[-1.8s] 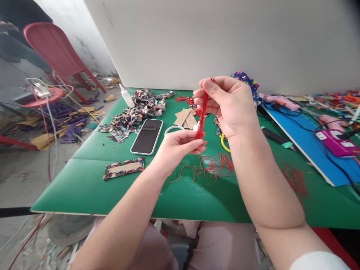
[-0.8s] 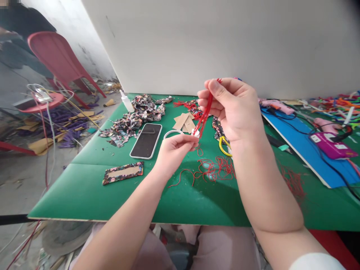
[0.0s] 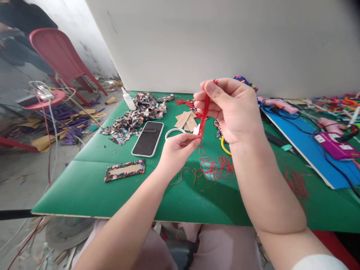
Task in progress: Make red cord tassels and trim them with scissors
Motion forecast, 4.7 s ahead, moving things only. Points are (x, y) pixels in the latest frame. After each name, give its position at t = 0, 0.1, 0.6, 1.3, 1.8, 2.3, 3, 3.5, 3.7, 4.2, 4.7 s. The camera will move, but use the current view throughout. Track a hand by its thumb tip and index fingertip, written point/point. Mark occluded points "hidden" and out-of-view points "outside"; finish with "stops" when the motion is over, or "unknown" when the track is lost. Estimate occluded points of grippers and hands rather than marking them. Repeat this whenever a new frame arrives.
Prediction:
bundle of red cords: (205, 113) (205, 112) (207, 111) (207, 111) (198, 118) (185, 123) (181, 121) (173, 118) (176, 115) (179, 119) (181, 119)
left hand: (201, 141)/(201, 139) (200, 141)/(200, 139) (200, 140)/(200, 140) (198, 142)/(199, 141) (188, 131)/(188, 119) (190, 130)/(193, 128) (183, 127)/(190, 133) (173, 126)/(180, 130) (176, 127)/(179, 140) (181, 128)/(186, 136) (183, 126)/(188, 136)
right hand: (207, 80)/(205, 87) (208, 79)/(205, 87) (212, 78)/(207, 86) (212, 78)/(208, 85) (195, 89)/(194, 96) (178, 104)/(179, 109) (179, 106)/(178, 109) (180, 113)/(171, 124) (171, 120)/(165, 119) (174, 113)/(177, 117) (174, 111)/(179, 113)

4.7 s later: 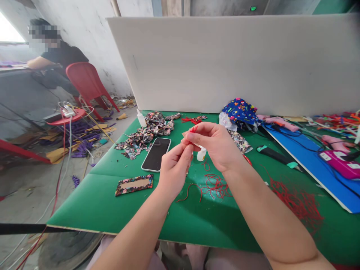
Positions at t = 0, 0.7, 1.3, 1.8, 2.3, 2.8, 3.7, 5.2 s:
bundle of red cords: (191, 140) (187, 138) (188, 140) (200, 141) (208, 138) (211, 135) (215, 131) (213, 130)
left hand: (192, 146)/(196, 154) (189, 144)/(193, 154) (191, 145)/(196, 155) (196, 149)/(202, 141) (199, 151)/(200, 141) (201, 156)/(198, 137) (200, 154)/(196, 136) (205, 153)/(208, 152)
right hand: (186, 135)/(189, 135) (186, 140)/(188, 150) (184, 136)/(187, 140) (198, 120)/(198, 125) (208, 114)/(207, 119) (211, 113)/(211, 116) (217, 110)/(215, 114) (214, 112)/(211, 114)

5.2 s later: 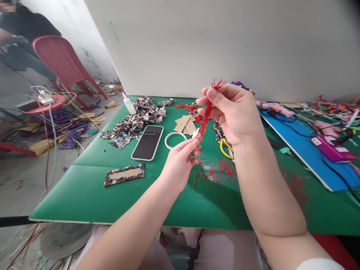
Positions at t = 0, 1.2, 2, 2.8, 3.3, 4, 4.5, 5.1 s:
bundle of red cords: (208, 113) (207, 112) (193, 120) (181, 126) (184, 127) (200, 121) (191, 129) (205, 123)
left hand: (198, 140)/(201, 138) (198, 141)/(199, 141) (191, 134)/(188, 121) (181, 127)/(188, 136) (185, 132)/(192, 139) (191, 147)/(196, 141) (187, 133)/(207, 141) (181, 128)/(215, 151)
right hand: (208, 89)/(205, 93) (205, 89)/(205, 95) (189, 104)/(191, 106) (178, 113)/(182, 118) (186, 105)/(189, 112) (206, 92)/(206, 100) (187, 109)/(192, 113) (204, 98)/(209, 102)

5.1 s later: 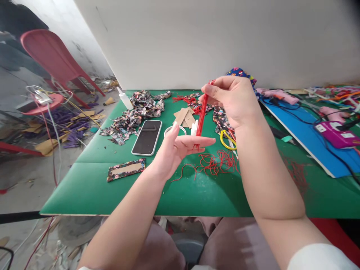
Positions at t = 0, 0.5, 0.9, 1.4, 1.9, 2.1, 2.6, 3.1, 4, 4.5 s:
bundle of red cords: (202, 114) (202, 107) (174, 119) (172, 118) (171, 117) (170, 117) (175, 123) (175, 124) (166, 120) (169, 118)
left hand: (177, 120)/(214, 142) (192, 135)/(198, 154) (179, 125)/(182, 112) (173, 122)/(180, 125) (170, 122)/(178, 129) (169, 122)/(176, 130) (172, 124)/(180, 130) (171, 124)/(181, 129) (163, 121)/(170, 132) (168, 123)/(175, 125)
right hand: (200, 86)/(206, 91) (200, 84)/(203, 91) (168, 116)/(172, 116) (187, 85)/(181, 101) (176, 100)/(177, 109) (175, 100)/(175, 113) (182, 104)/(180, 116) (178, 119)/(176, 122) (176, 119)/(171, 119) (181, 90)/(180, 108)

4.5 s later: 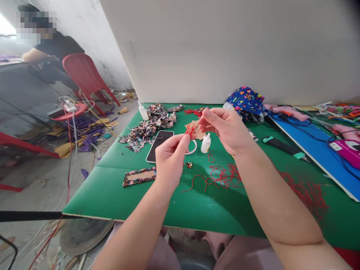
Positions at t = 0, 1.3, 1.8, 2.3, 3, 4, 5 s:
bundle of red cords: (190, 133) (187, 132) (189, 132) (181, 130) (186, 131) (191, 134) (200, 135)
left hand: (188, 137)/(193, 138) (186, 135)/(190, 140) (187, 136)/(192, 136) (182, 135)/(187, 136) (184, 136)/(188, 141) (193, 138)/(195, 147) (203, 146)/(206, 143)
right hand: (203, 111)/(199, 124) (201, 119)/(194, 128) (202, 115)/(199, 123) (181, 134)/(176, 130) (183, 130)/(183, 130) (186, 126)/(188, 130) (198, 112)/(199, 118)

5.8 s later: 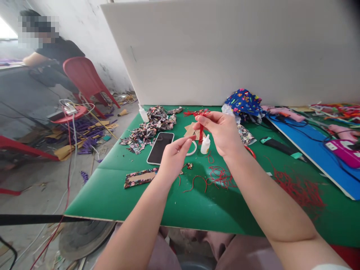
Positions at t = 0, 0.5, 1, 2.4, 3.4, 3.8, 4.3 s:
bundle of red cords: (201, 133) (196, 137) (192, 134) (174, 153) (183, 157) (185, 159) (165, 153)
left hand: (193, 140)/(197, 137) (197, 142)/(203, 146) (193, 142)/(197, 140) (179, 136)/(184, 138) (185, 146)/(189, 151) (186, 150)/(188, 154) (165, 143)/(168, 146)
right hand: (198, 115)/(198, 119) (192, 121)/(192, 124) (192, 120)/(192, 125) (173, 148)/(169, 148) (195, 144)/(184, 146) (189, 151)/(187, 153) (178, 154)/(175, 155)

